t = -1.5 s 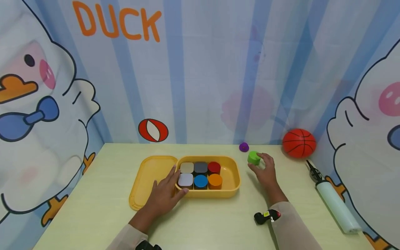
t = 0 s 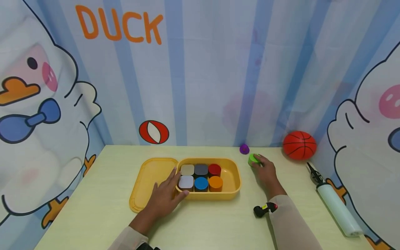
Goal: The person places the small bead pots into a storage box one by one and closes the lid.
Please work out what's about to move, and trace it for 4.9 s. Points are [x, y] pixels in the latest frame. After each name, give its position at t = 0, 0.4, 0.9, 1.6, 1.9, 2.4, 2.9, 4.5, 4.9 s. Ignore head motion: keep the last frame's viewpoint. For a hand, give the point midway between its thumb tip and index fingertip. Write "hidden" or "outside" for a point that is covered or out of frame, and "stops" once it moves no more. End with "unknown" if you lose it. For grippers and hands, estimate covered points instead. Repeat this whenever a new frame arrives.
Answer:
small green-lidded bead pot: [254, 160] [254, 160] [253, 158] [247, 160] [242, 160] [234, 164] [229, 168] [227, 176] [227, 176]
right hand: [249, 155] [249, 155] [250, 155] [244, 157] [240, 157] [230, 161] [227, 164] [223, 172] [224, 173]

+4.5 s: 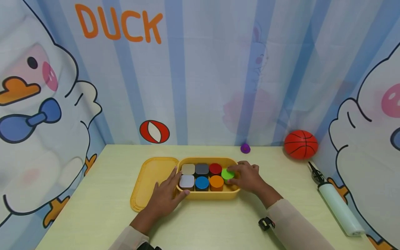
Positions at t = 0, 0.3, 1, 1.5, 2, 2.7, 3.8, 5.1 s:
right hand: [224, 171] [225, 172] [225, 171] [224, 168] [210, 163] [182, 169] [157, 196] [160, 208]

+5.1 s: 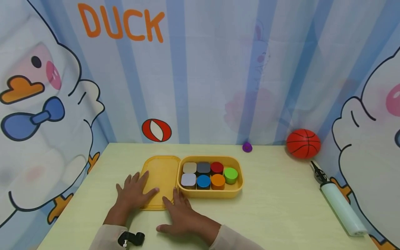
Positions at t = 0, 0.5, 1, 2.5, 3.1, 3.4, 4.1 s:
yellow storage box lid: [159, 181] [158, 181] [154, 175] [170, 161] [183, 159] [189, 159] [208, 156]
left hand: [156, 175] [156, 175] [150, 170] [166, 161] [180, 161] [187, 161] [193, 152]
right hand: [162, 206] [160, 206] [156, 198] [181, 168] [193, 166] [198, 168] [218, 168]

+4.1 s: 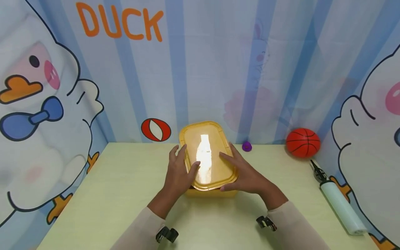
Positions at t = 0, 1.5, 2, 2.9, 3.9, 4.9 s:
yellow storage box lid: [208, 156] [214, 156] [214, 147] [218, 152] [216, 145] [214, 153]
left hand: [193, 151] [188, 141] [190, 145] [188, 142] [190, 141] [190, 151]
right hand: [217, 167] [240, 160] [236, 155] [247, 147] [240, 144] [238, 150]

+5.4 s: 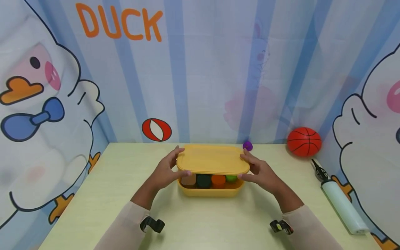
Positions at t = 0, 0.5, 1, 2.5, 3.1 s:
yellow storage box lid: [213, 160] [212, 167] [212, 169] stops
left hand: [189, 157] [189, 166] [190, 170] stops
right hand: [236, 162] [234, 170] stops

